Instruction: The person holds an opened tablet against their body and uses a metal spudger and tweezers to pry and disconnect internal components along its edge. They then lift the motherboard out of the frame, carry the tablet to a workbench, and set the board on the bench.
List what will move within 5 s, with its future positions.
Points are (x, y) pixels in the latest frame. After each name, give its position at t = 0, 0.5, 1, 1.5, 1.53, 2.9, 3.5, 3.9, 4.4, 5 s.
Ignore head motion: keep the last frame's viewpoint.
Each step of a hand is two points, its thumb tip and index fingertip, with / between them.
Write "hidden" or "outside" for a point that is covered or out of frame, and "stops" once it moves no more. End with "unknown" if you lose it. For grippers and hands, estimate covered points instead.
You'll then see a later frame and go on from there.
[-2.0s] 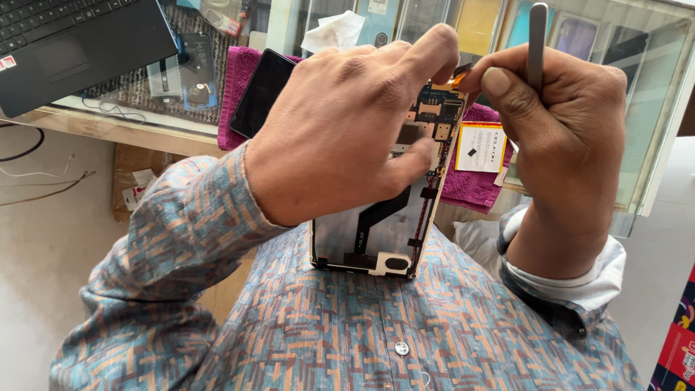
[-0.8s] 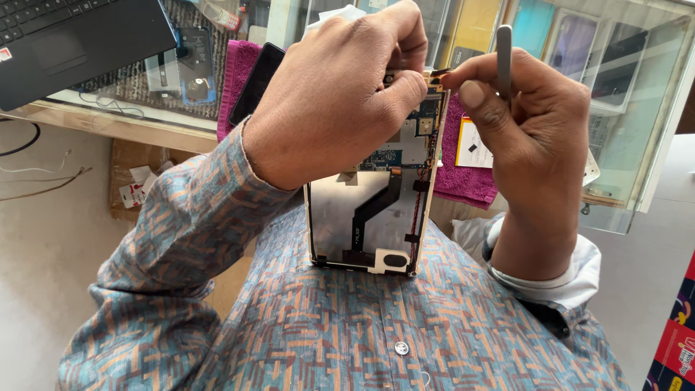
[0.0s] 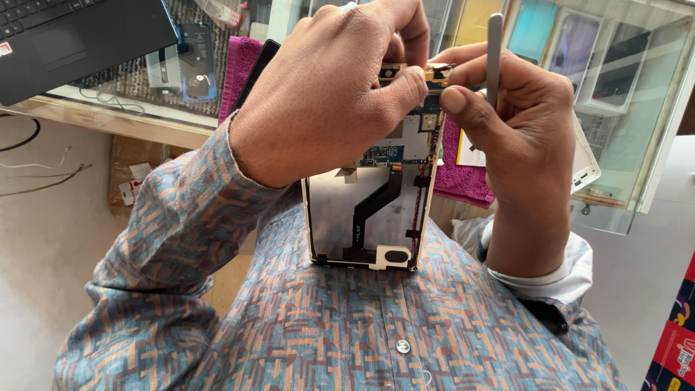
metal tweezers: (493, 78) (594, 94) (572, 107) (508, 141) (508, 141) hidden (442, 186) (407, 205) (403, 193) (402, 190)
blue motherboard: (397, 130) (391, 130) (382, 129) (387, 128) (386, 128) (410, 130) (418, 133) (414, 135) (409, 129) (414, 129)
left hand: (415, 82)/(401, 63) (412, 96)/(403, 70) (398, 90)/(392, 77) (411, 70)/(390, 69) (414, 68)/(392, 68) (432, 66)/(407, 63) (440, 58)/(420, 58) (439, 65)/(419, 59) (424, 54)/(412, 61) (433, 61)/(417, 61)
right hand: (446, 93)/(448, 87) (620, 83)/(523, 122) (609, 91)/(539, 130) (457, 140)/(450, 133) (454, 141)/(450, 135) (431, 180)/(444, 170) (423, 178)/(431, 164) (418, 190)/(420, 167) (409, 186)/(418, 172) (414, 185)/(427, 172)

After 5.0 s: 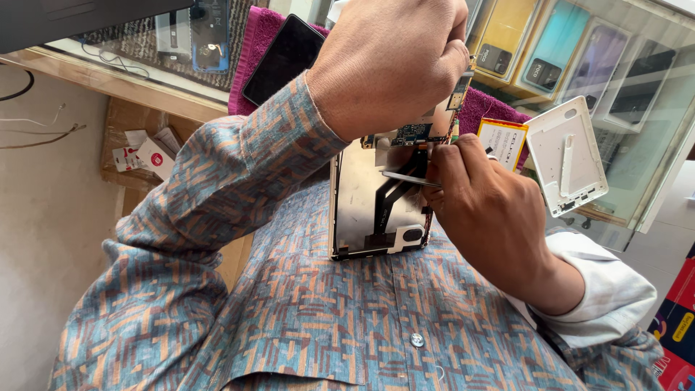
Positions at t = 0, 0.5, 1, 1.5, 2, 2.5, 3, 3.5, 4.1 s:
metal tweezers: (418, 180) (471, 185) (440, 193) (428, 181) (475, 200) (430, 191) (447, 184) (486, 176) (442, 187)
left hand: (464, 51)/(447, 50) (465, 47)/(451, 47) (472, 47)/(460, 42) (471, 52)/(454, 40) (463, 50)/(450, 49) (474, 41)/(463, 35) (472, 42)/(455, 37) (473, 42)/(458, 44) (471, 48)/(453, 47)
right hand: (430, 177)/(445, 164) (446, 166)/(460, 153) (444, 176)/(449, 161) (429, 176)/(451, 161) (455, 169)/(467, 164) (442, 178)/(448, 162) (433, 172)/(457, 153) (464, 161)/(476, 161) (436, 170)/(451, 157)

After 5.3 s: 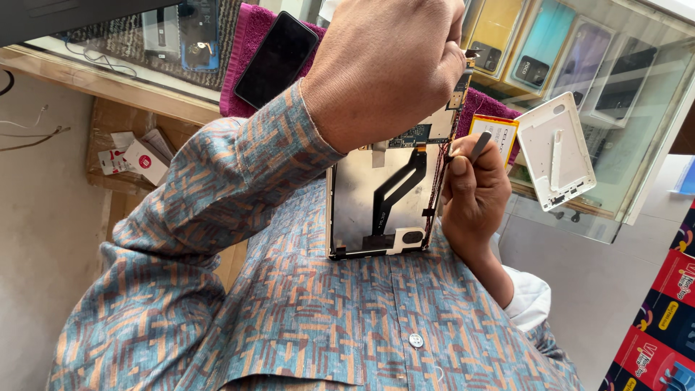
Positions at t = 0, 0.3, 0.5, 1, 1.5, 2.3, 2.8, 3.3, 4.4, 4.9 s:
metal tweezers: (477, 151) (475, 146) (474, 143) (474, 139) (466, 141) (464, 144) (463, 145) (501, 139) (528, 108) (577, 109)
blue motherboard: (437, 121) (435, 120) (434, 119) (432, 115) (429, 117) (425, 115) (424, 114) (411, 107) (395, 112) (401, 118)
left hand: (455, 50)/(437, 54) (456, 51)/(439, 49) (452, 51)/(438, 50) (450, 49)/(434, 49) (447, 53)/(432, 52) (441, 48)/(431, 50) (437, 47)/(428, 48) (432, 42)/(425, 41) (439, 46)/(409, 55) (450, 59)/(419, 70)
right hand: (463, 159)/(457, 157) (464, 158)/(452, 156) (463, 157)/(448, 155) (458, 151)/(452, 157) (456, 158)/(441, 155) (454, 158)/(441, 157) (453, 158)/(438, 159) (481, 145)/(469, 141) (575, 79)/(502, 100) (573, 111)/(563, 101)

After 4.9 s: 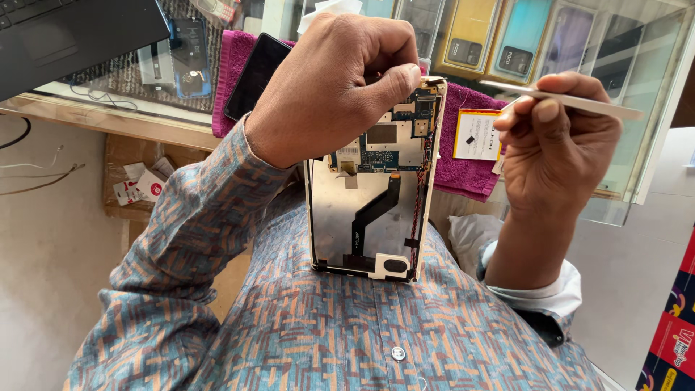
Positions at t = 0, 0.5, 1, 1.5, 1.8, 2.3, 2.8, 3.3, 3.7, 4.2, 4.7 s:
metal tweezers: (559, 100) (551, 76) (527, 43) (542, 51) (537, 64) (554, 76) (545, 73) (550, 91) (548, 91) (540, 90) (556, 73)
blue motherboard: (382, 129) (378, 130) (399, 145) (399, 142) (400, 141) (391, 133) (388, 131) stops
left hand: (421, 68)/(394, 82) (409, 73)/(392, 82) (436, 109)/(411, 82) (437, 107)/(411, 73) (438, 105)/(411, 75) (445, 96)/(409, 72) (439, 92)/(407, 72) (438, 90)/(405, 75) (438, 90)/(403, 77) (440, 93)/(404, 74) (435, 90)/(400, 75)
right hand: (555, 103)/(545, 93) (546, 89)/(549, 47) (531, 54)/(536, 10) (516, 64)/(501, 66) (516, 78)/(498, 70) (525, 82)/(510, 75) (516, 83)/(508, 72) (491, 93)/(493, 79) (477, 89)/(479, 77) (489, 104)/(480, 91) (515, 106)/(499, 104)

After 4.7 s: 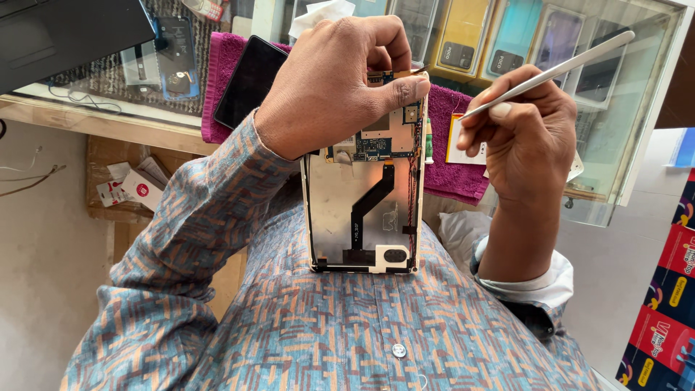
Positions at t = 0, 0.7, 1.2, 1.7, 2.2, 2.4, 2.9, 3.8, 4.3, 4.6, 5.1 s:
metal tweezers: (545, 76) (534, 94) (539, 103) (538, 80) (543, 83) (534, 67) (539, 73) (528, 69) (522, 78) (508, 111) (497, 106)
blue motherboard: (378, 126) (373, 130) (376, 134) (379, 135) (379, 138) (379, 137) (378, 137) (378, 141) (375, 137) (373, 137) (370, 134)
left hand: (429, 89)/(394, 73) (413, 74)/(397, 77) (407, 68)/(398, 77) (404, 77)/(401, 82) (408, 78)/(403, 81) (403, 77)/(401, 84) (403, 76)/(400, 83) (404, 81)/(400, 87) (398, 78)/(394, 85) stops
right hand: (505, 107)/(490, 104) (473, 90)/(483, 90) (461, 94)/(479, 91) (456, 96)/(469, 83) (459, 95)/(469, 92) (464, 91)/(465, 77) (460, 93)/(467, 82) (459, 95)/(458, 82) (458, 94)/(458, 84) (453, 103)/(458, 103) (457, 99)/(459, 96)

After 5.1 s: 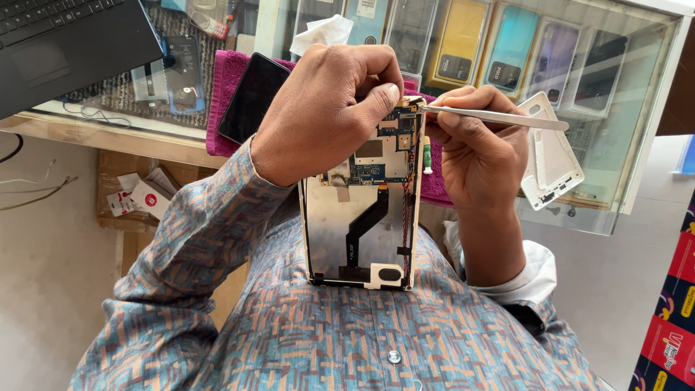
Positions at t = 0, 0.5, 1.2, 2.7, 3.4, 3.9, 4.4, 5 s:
metal tweezers: (494, 116) (499, 118) (491, 117) (498, 117) (489, 119) (512, 127) (513, 143) (513, 156)
blue motherboard: (369, 147) (370, 146) (367, 145) (367, 148) (361, 146) (356, 147) (355, 152) (359, 159)
left hand: (392, 88)/(391, 97) (393, 87)/(389, 96) (391, 93)/(385, 97) (395, 100)/(390, 98) (388, 107)/(388, 101) (382, 106)/(373, 106) (377, 116)/(370, 116) (381, 126)/(376, 122)
right hand: (454, 110)/(456, 108) (453, 110)/(455, 107) (447, 109)/(454, 107) (442, 112)/(447, 104) (433, 114)/(441, 106) (453, 112)/(462, 112) (443, 125)/(452, 117) (432, 127)/(446, 120)

